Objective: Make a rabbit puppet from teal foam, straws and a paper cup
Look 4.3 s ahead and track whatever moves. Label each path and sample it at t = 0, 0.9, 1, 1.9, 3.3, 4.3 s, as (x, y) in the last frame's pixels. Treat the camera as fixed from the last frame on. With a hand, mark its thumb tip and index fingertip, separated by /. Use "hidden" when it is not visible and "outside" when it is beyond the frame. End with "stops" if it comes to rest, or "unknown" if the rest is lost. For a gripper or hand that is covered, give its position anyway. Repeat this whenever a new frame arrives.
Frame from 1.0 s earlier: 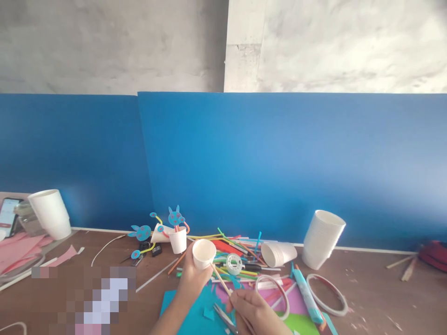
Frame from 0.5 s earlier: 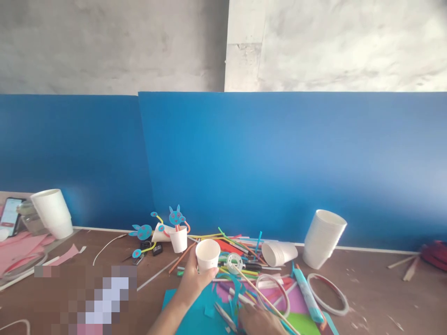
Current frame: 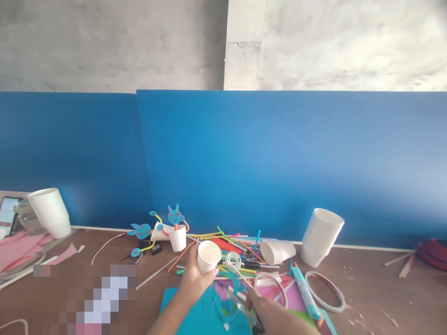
white paper cup: (208, 256) (225, 278) (226, 277) (229, 287) (206, 255) (217, 265)
thin wooden stick: (247, 282) hidden hidden hidden (226, 285) (227, 283)
black-handled scissors: (247, 315) (242, 299) (243, 298) (244, 300) (226, 316) (226, 316)
left hand: (215, 267)/(206, 247) (226, 298)/(226, 261) (226, 299)/(227, 262) (232, 304)/(234, 270) (215, 265)/(207, 246) (226, 281)/(212, 251)
right hand: (263, 329)/(243, 300) (252, 319)/(230, 277) (252, 320)/(229, 277) (246, 313)/(226, 289) (238, 305)/(233, 311) (229, 287)/(223, 293)

